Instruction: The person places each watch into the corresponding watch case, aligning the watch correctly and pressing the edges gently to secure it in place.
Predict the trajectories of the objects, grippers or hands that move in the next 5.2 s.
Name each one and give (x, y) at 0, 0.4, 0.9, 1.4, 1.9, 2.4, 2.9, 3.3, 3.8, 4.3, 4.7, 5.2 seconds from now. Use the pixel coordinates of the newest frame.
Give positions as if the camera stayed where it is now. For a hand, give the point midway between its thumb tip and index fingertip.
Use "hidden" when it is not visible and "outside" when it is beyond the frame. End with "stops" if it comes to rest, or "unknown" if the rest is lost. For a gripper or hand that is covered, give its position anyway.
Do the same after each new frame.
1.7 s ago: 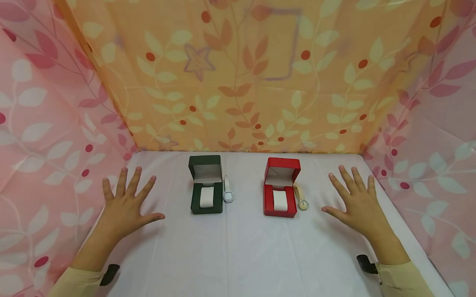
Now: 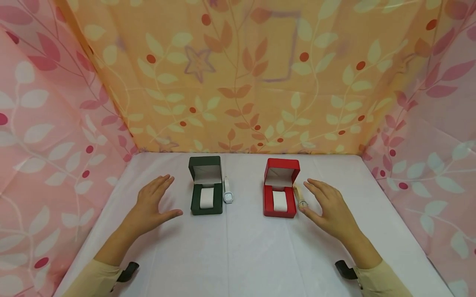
left hand: (176, 197) (180, 198) (186, 197) (191, 197) (195, 197) (198, 196) (201, 196) (201, 196) (202, 196) stops
right hand: (303, 198) (296, 199) (287, 201) (276, 200) (267, 200) (258, 198) (250, 197) (243, 195) (235, 193) (231, 193) stops

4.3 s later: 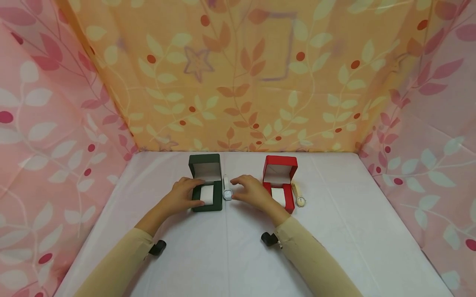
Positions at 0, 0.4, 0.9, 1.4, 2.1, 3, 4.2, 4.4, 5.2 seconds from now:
white wristwatch: (228, 195) (228, 195) (228, 194) (228, 194) (227, 195) (230, 190) (243, 190) (246, 191) (252, 195)
white watch cushion: (207, 195) (207, 195) (208, 195) (208, 195) (207, 194) (206, 191) (213, 189) (216, 191) (236, 199)
left hand: (203, 194) (203, 194) (205, 195) (205, 195) (205, 195) (204, 192) (209, 191) (213, 193) (233, 201)
right hand: (230, 190) (229, 191) (229, 193) (228, 194) (228, 196) (231, 191) (243, 192) (246, 194) (253, 198)

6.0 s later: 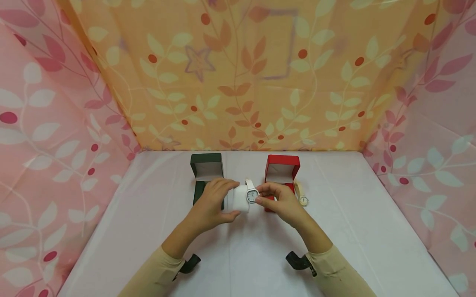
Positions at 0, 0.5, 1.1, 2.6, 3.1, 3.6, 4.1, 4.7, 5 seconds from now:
white wristwatch: (252, 196) (251, 195) (249, 190) (246, 185) (245, 184) (246, 183) (246, 183) (246, 185) (244, 186)
white watch cushion: (241, 198) (243, 198) (242, 195) (241, 190) stops
left hand: (238, 200) (240, 199) (239, 196) (237, 191) (237, 189) (237, 188) (238, 187) (237, 190) (237, 192)

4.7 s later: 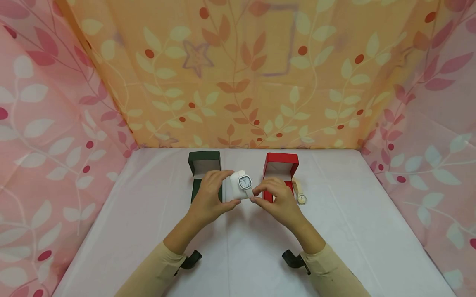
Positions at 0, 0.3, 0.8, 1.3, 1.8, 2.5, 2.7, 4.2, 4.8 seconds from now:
white wristwatch: (245, 183) (243, 185) (246, 193) (247, 195) (247, 196) (247, 197) (247, 197) (242, 195) (228, 190)
white watch cushion: (239, 186) (240, 188) (243, 194) (245, 196) (245, 197) (245, 197) (245, 198) (242, 197) (228, 193)
left hand: (236, 189) (236, 191) (237, 197) (238, 200) (239, 200) (239, 201) (240, 201) (237, 200) (223, 196)
right hand: (251, 199) (249, 202) (251, 196) (250, 198) (249, 198) (249, 200) (249, 200) (246, 198) (233, 194)

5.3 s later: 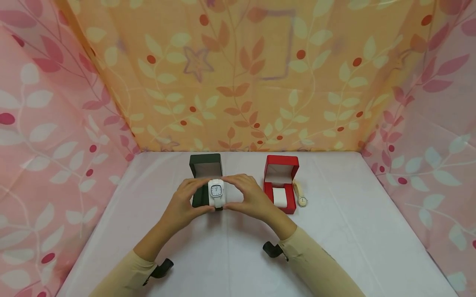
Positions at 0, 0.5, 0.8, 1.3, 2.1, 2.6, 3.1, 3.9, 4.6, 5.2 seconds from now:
white wristwatch: (216, 191) (210, 188) (209, 186) (207, 184) (206, 185) (206, 185) (207, 185) (207, 188) stops
white watch cushion: (216, 193) (211, 192) stops
left hand: (210, 196) (205, 194) stops
right hand: (220, 194) (215, 192) (213, 190) (211, 188) (210, 188) stops

